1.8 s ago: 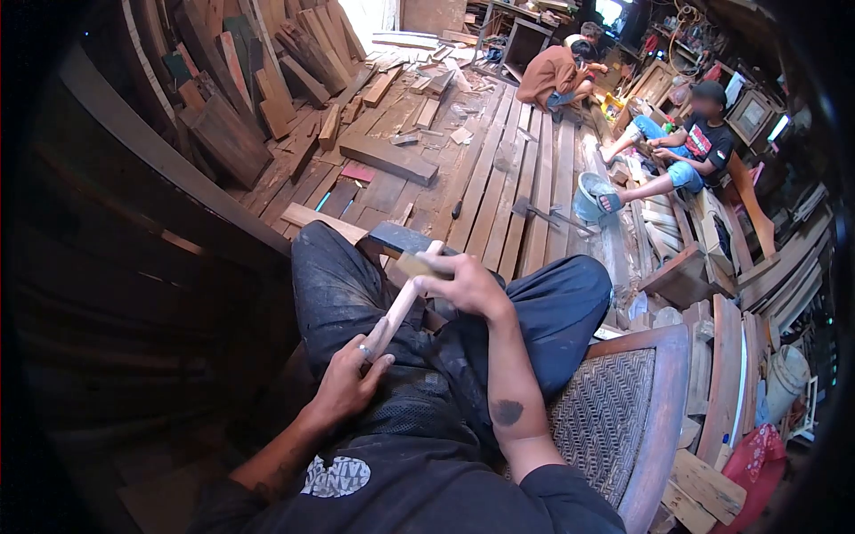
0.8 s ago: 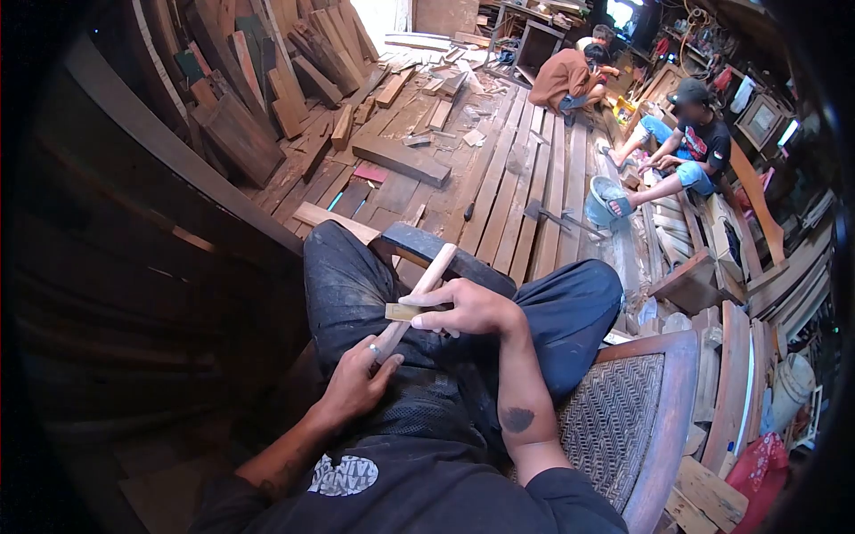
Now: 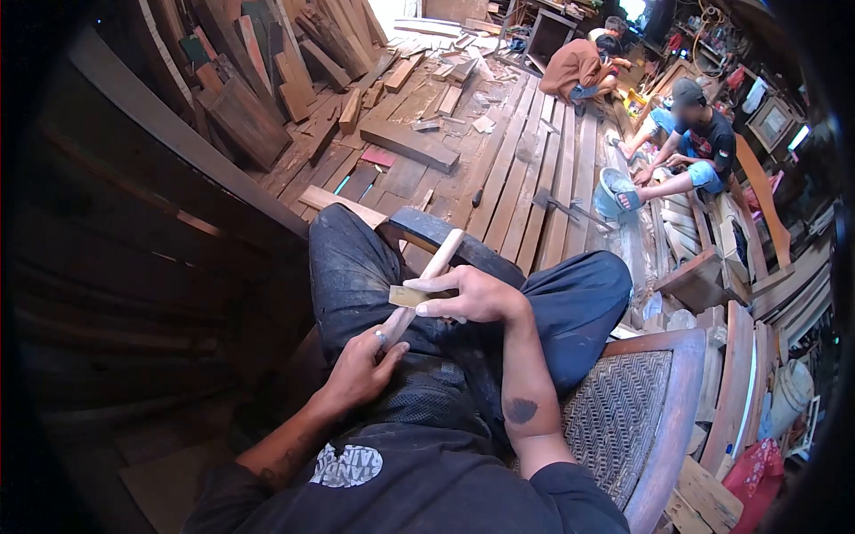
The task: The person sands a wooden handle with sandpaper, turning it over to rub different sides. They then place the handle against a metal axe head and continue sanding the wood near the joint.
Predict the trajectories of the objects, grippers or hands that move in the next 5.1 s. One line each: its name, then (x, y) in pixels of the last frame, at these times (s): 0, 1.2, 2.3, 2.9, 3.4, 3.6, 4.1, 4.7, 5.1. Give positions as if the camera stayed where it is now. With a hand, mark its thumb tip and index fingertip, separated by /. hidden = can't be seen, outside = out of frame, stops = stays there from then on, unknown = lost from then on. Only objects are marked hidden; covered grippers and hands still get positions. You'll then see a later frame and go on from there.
folded tan sandpaper: (407, 296) (400, 291) (418, 273) (423, 257) (434, 250) (394, 303) (406, 277) (423, 257) (439, 248)
left hand: (404, 349)/(400, 323) (393, 335)/(391, 301) (392, 329)/(397, 309) (386, 328)/(393, 341) (389, 328)/(400, 323) (391, 332)/(401, 320) stops
right hand: (422, 312)/(413, 291) (418, 304)/(405, 274) (429, 292)/(425, 263) (429, 277)/(431, 249) (436, 267)/(441, 240) (409, 320)/(402, 291) (417, 293)/(410, 265) (433, 276)/(431, 246) (441, 263)/(441, 235)

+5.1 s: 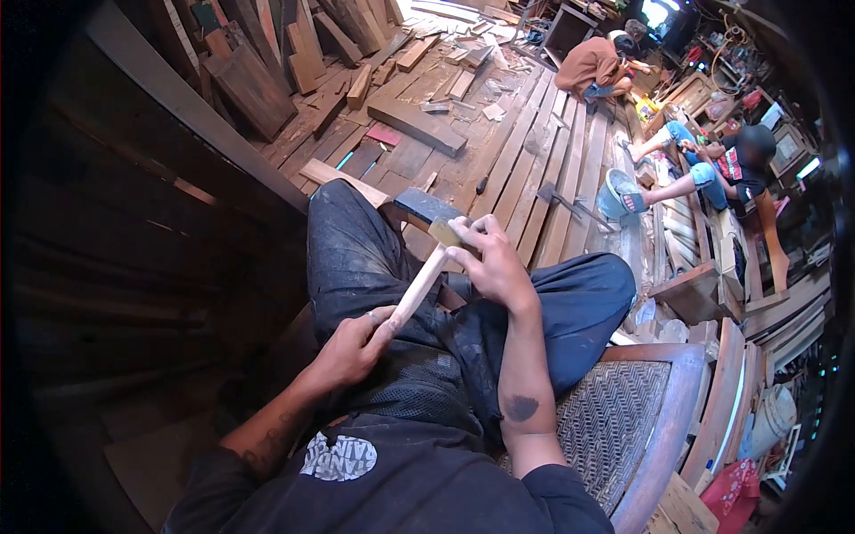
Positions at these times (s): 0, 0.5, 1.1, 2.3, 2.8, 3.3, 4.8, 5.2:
folded tan sandpaper: (446, 235) (428, 253) (395, 290) (404, 281) (394, 287) (451, 233) (421, 269) (426, 269)
left hand: (393, 323)/(399, 311) (393, 324)/(401, 309) (382, 311)/(396, 320) (382, 308)/(398, 303) (382, 311)/(400, 308) (370, 299)/(391, 296) (387, 316)/(401, 302) (390, 319)/(403, 303)
right hand: (447, 250)/(449, 221) (440, 271)/(435, 238) (420, 291)/(395, 268) (422, 293)/(402, 263) (417, 299)/(393, 269) (459, 249)/(458, 220) (436, 280)/(436, 270) (441, 284)/(439, 272)

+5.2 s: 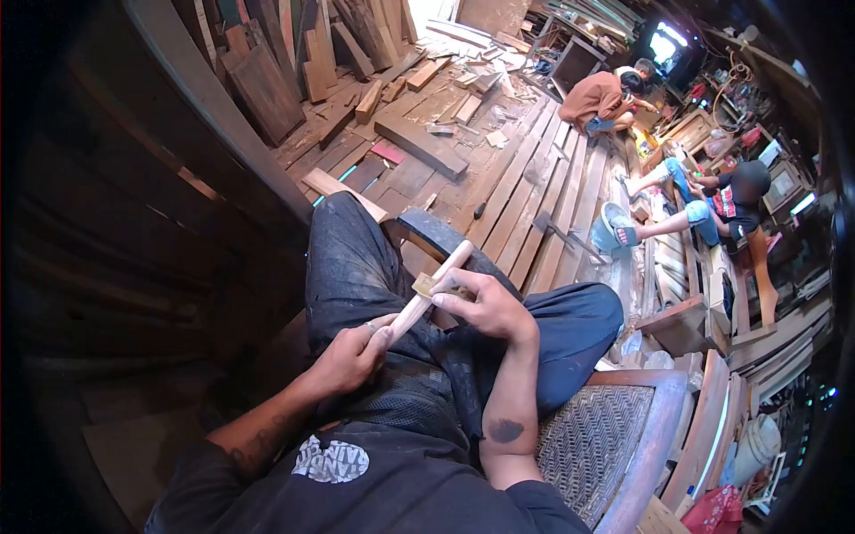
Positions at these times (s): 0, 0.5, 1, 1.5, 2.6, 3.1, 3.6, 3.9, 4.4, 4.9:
folded tan sandpaper: (426, 286) (454, 262) (433, 276) (436, 271) (432, 278) (446, 268) (423, 297) (427, 291) (439, 274) (435, 275)
right hand: (439, 301)/(438, 290) (457, 279)/(458, 268) (444, 291)/(442, 282) (449, 286)/(442, 272) (445, 291)/(437, 283) (453, 283)/(451, 270) (440, 305)/(429, 289) (442, 304)/(432, 284) (450, 288)/(441, 278) (449, 288)/(439, 283)

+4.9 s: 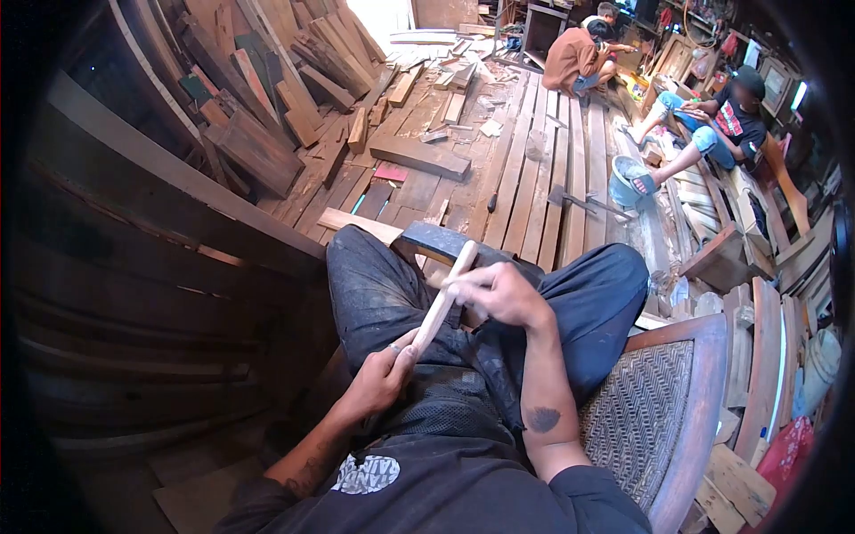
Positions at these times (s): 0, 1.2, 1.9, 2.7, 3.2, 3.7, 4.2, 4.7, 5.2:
folded tan sandpaper: (441, 282) (457, 268) (458, 262) (438, 294) (461, 262) (444, 292) (451, 279) (454, 275) (453, 270)
left hand: (412, 349)/(420, 329) (410, 350)/(419, 330) (409, 350)/(420, 331) (408, 348)/(420, 332) (420, 357)/(423, 337) stops
right hand: (457, 291)/(448, 288) (463, 273)/(459, 274) (465, 275)/(463, 272) (456, 301)/(454, 298) (468, 274)/(468, 272) (461, 297)/(455, 290) (465, 290)/(463, 279) (465, 285)/(463, 272) (461, 284)/(460, 265)

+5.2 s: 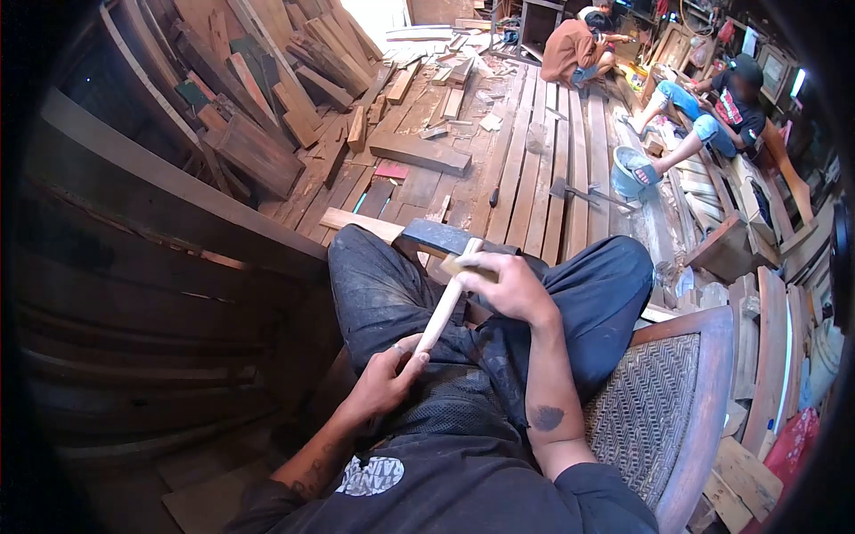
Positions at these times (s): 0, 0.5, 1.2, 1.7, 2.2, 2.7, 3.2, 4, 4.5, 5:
folded tan sandpaper: (454, 267) (450, 267) (458, 259) (439, 289) (453, 273) (446, 275) (442, 283) (458, 260) (444, 286) (453, 267)
right hand: (462, 281)/(461, 262) (462, 278)/(459, 264) (464, 274)/(461, 261) (460, 289)/(454, 285) (466, 281)/(464, 274) (463, 280)/(458, 268) (460, 288)/(456, 282) (463, 274)/(462, 265) (460, 300)/(454, 285) (466, 278)/(465, 268)

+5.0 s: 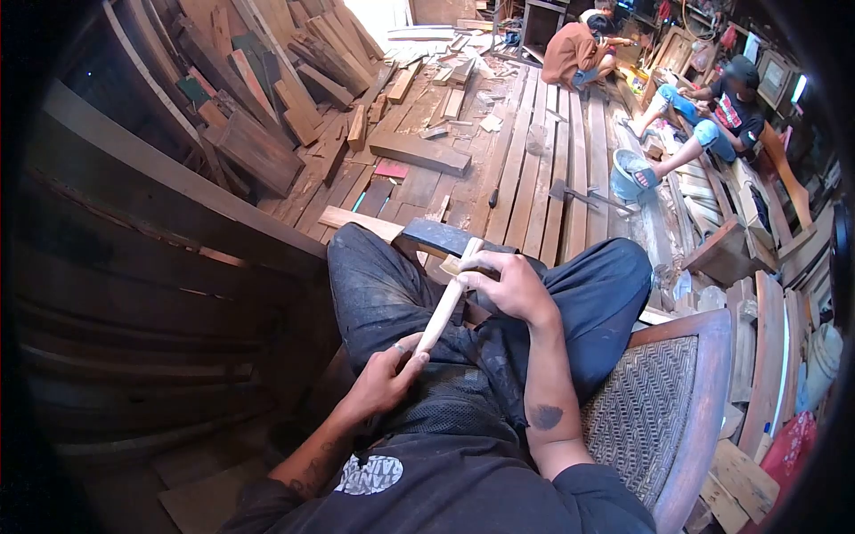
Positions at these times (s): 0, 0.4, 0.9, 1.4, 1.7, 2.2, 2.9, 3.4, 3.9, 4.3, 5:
folded tan sandpaper: (453, 267) (448, 274) (454, 260) (444, 263) (448, 264) (435, 269) (434, 264) (438, 265) (454, 257) (466, 251) (459, 260)
right hand: (466, 278)/(465, 268) (460, 285)/(460, 275) (462, 277)/(468, 261) (451, 281)/(457, 264) (458, 277)/(463, 261) (448, 283)/(449, 267) (449, 278)/(445, 260) (452, 279)/(447, 259) (460, 271)/(460, 247) (470, 267)/(471, 244) (466, 276)/(462, 254)

